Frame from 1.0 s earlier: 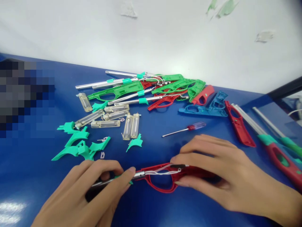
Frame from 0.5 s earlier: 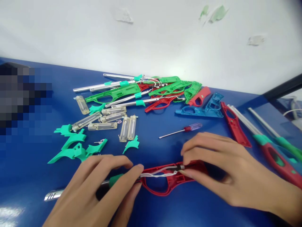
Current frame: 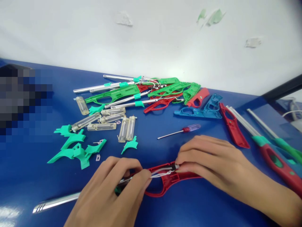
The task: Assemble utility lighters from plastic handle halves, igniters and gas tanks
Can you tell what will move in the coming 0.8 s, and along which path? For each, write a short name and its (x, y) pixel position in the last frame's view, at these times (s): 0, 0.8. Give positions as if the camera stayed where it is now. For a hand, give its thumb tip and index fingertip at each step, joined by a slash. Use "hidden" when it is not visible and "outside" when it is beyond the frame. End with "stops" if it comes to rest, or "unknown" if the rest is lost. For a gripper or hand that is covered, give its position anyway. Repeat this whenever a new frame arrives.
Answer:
red plastic handle half: (170, 177) (169, 183)
metal igniter tube with green collar and wires: (108, 189) (114, 188)
left hand: (129, 178)/(148, 178) (140, 183)/(147, 181)
right hand: (190, 166)/(179, 167) (182, 174)/(175, 170)

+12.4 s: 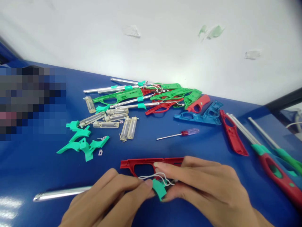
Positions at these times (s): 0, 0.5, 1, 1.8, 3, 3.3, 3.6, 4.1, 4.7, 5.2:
red plastic handle half: (163, 162) (163, 162) (160, 163) (159, 163) (161, 166) (161, 166) (161, 167) stops
metal igniter tube with green collar and wires: (106, 189) (112, 184) (105, 171) (105, 165) (107, 165) (108, 165) (110, 166) (110, 167) (108, 170) (108, 169)
mint green plastic trigger: (159, 188) (161, 181) (162, 178) (155, 170) (154, 167) (152, 167) (152, 167) (153, 170) stops
right hand: (167, 188)/(155, 162) (171, 181)/(158, 167) (173, 179)/(167, 167) (166, 171)/(159, 164) (162, 168)/(157, 162) (161, 169)/(156, 163) (159, 168)/(155, 164) (169, 169)/(149, 164) (165, 168)/(161, 165) (165, 166)/(161, 166)

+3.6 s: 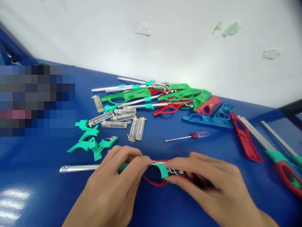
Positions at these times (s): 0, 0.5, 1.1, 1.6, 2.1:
left hand: (138, 162)/(151, 162) (137, 171)/(162, 166) (146, 180)/(162, 172) (151, 170)/(163, 176) (149, 180)/(165, 173)
right hand: (170, 171)/(165, 167) (180, 173)/(160, 166) (175, 171)/(172, 169) (176, 169)/(172, 169) (179, 175)/(170, 173)

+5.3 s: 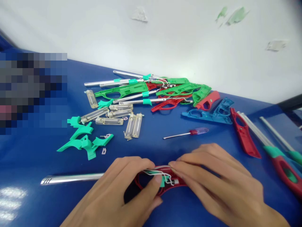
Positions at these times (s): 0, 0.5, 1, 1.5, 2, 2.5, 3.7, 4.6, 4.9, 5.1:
right hand: (184, 166)/(173, 170) (181, 174)/(173, 169) (180, 177)/(166, 175) (178, 175)/(167, 174) (178, 176)/(168, 177) (185, 176)/(163, 176) (191, 175)/(173, 176) (157, 144)/(148, 133) (139, 132)/(134, 117) (140, 128)/(134, 125)

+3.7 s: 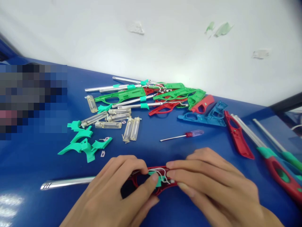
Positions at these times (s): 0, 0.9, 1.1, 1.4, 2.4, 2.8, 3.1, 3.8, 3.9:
clear plastic gas tank: (135, 129) (135, 129) (135, 129) (136, 131) (147, 127) (168, 135) (166, 138) (163, 142) (163, 142)
small metal valve lever: (105, 139) (105, 139) (105, 139) (105, 139) (105, 139) (105, 139) (105, 139) (124, 146) (126, 145)
left hand: (148, 181)/(159, 179) (100, 164)/(114, 160) (85, 141)/(101, 139) (92, 143)/(108, 145) (101, 131)/(108, 137) (106, 128)/(110, 132) (108, 131)/(116, 133) (112, 140)/(122, 145) (109, 142)/(122, 145)
right hand: (186, 175)/(168, 177) (154, 146)/(145, 136) (137, 135)/(132, 121) (138, 131)/(132, 128) (151, 133)/(152, 135) (170, 141)/(172, 149) (169, 143)/(171, 151) (166, 146)/(169, 154) (167, 146)/(169, 154)

